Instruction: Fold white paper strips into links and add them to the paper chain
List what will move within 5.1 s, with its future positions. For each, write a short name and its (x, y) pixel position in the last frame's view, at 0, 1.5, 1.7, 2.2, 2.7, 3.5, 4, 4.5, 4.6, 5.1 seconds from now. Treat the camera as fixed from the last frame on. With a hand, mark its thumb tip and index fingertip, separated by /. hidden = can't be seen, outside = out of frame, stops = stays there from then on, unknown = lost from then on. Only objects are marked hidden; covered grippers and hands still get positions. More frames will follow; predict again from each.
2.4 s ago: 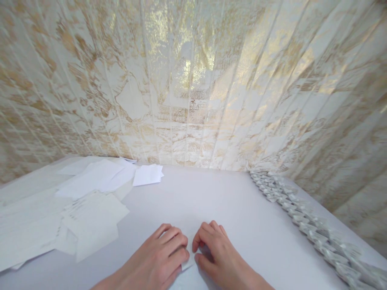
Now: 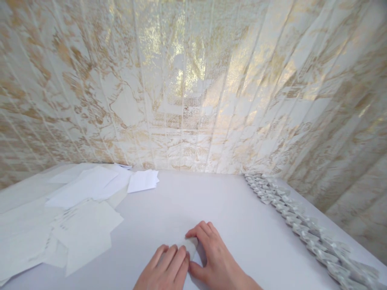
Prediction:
small folded white paper: (190, 248) (184, 250) (187, 252) (186, 254) (184, 257) (183, 251) (183, 258) stops
left hand: (183, 276)/(187, 258) (179, 249)/(187, 257) (182, 254)/(190, 260) (180, 260)/(182, 268) (177, 256)/(186, 264) (177, 255)/(181, 265) (177, 264)/(182, 262) (170, 268)/(181, 259) stops
right hand: (194, 262)/(186, 243) (191, 253)/(184, 251) (190, 250)/(188, 257) (194, 252)/(191, 259) (192, 256)/(187, 260) (190, 252)/(187, 261) (190, 259)/(185, 260) (192, 260)/(184, 258) (192, 260)/(184, 258) (190, 264)/(184, 258)

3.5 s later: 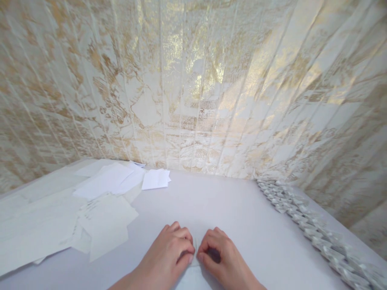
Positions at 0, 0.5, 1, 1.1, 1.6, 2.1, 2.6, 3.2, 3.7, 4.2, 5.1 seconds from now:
left hand: (190, 256)/(194, 267) (189, 265)/(195, 264) (183, 268)/(194, 261) (182, 268)/(194, 261) (183, 268)/(194, 261) (187, 262)/(193, 260) (187, 254)/(189, 259) (181, 255)/(192, 243) (176, 260)/(198, 245) (187, 258)/(191, 261) (186, 254)/(192, 257)
right hand: (203, 255)/(200, 263) (202, 262)/(198, 262) (204, 264)/(197, 260) (204, 264)/(197, 260) (202, 267)/(197, 260) (200, 258)/(197, 260) (199, 251)/(201, 255) (211, 251)/(202, 243) (207, 258)/(201, 247) (203, 255)/(203, 258) (201, 252)/(200, 249)

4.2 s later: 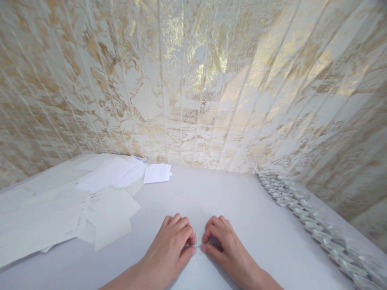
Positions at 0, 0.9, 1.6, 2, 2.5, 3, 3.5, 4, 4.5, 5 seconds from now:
left hand: (189, 247)/(192, 249) (188, 243)/(193, 246) (178, 249)/(198, 236) (196, 246)/(195, 242) (191, 249)/(195, 249) (193, 237)/(192, 242) (190, 236)/(195, 235) (188, 236)/(195, 237) (187, 235)/(195, 237) (193, 238)/(196, 240)
right hand: (204, 244)/(204, 247) (202, 241)/(202, 238) (211, 244)/(203, 237) (206, 244)/(204, 246) (207, 246)/(203, 249) (207, 235)/(210, 242) (206, 235)/(209, 238) (207, 235)/(206, 235) (214, 238)/(203, 235) (206, 243)/(199, 240)

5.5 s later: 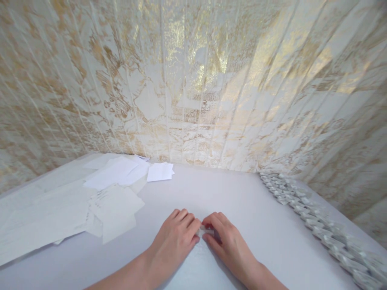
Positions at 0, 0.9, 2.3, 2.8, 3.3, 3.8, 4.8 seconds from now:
small folded white paper: (203, 231) (204, 232) (211, 238) (215, 237) (212, 242) (207, 239) (203, 228)
left hand: (197, 236)/(199, 232) (197, 231)/(196, 237) (213, 245)/(210, 228) (211, 234)/(205, 244) (211, 235)/(204, 246) (206, 238)/(200, 250) (203, 227)/(196, 238)
right hand: (210, 235)/(203, 230) (208, 236)/(202, 235) (215, 233)/(201, 237) (214, 233)/(203, 223) (215, 236)/(198, 234) (206, 234)/(207, 241) (207, 237)/(202, 237)

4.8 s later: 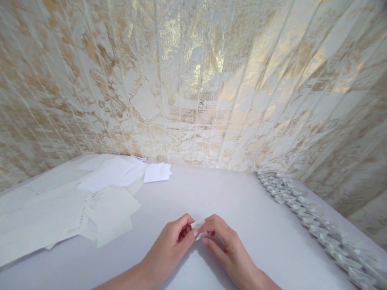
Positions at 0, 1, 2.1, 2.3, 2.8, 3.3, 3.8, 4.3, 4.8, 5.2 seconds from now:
small folded white paper: (200, 229) (203, 233) (200, 239) (201, 237) (199, 236) (202, 236) (204, 232) (203, 232) (198, 239) (196, 242)
left hand: (200, 228)/(193, 240) (204, 233)/(198, 244) (200, 238)/(202, 228) (199, 237)/(202, 237) (204, 244)/(201, 237) (201, 232)/(197, 244) (202, 230)/(193, 245) (204, 230)/(195, 243) (191, 241)/(195, 237) (193, 243)/(193, 245)
right hand: (204, 238)/(199, 238) (206, 236)/(205, 228) (209, 241)/(206, 246) (207, 243)/(204, 248) (204, 234)/(207, 242) (205, 234)/(212, 245) (208, 228)/(212, 238) (205, 232)/(209, 243) (205, 237)/(197, 240) (202, 242)/(199, 245)

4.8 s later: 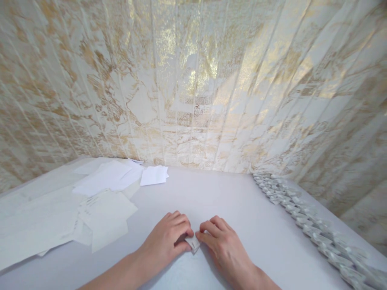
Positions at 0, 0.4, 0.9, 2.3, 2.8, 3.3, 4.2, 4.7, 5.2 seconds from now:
small folded white paper: (194, 242) (193, 245) (194, 244) (198, 234) (197, 245) (195, 241) (194, 237) stops
left hand: (188, 244)/(192, 240) (190, 246)/(190, 248) (187, 240)/(187, 245) (193, 233)/(192, 237) (190, 245)/(192, 248) (188, 241)/(190, 242) (190, 240)/(194, 237) (197, 234)/(198, 238) (191, 240)/(196, 237)
right hand: (202, 239)/(194, 243) (199, 244)/(195, 248) (202, 238)/(199, 245) (202, 236)/(203, 239) (200, 246)/(198, 248) (202, 237)/(201, 240) (198, 239)/(195, 238) stops

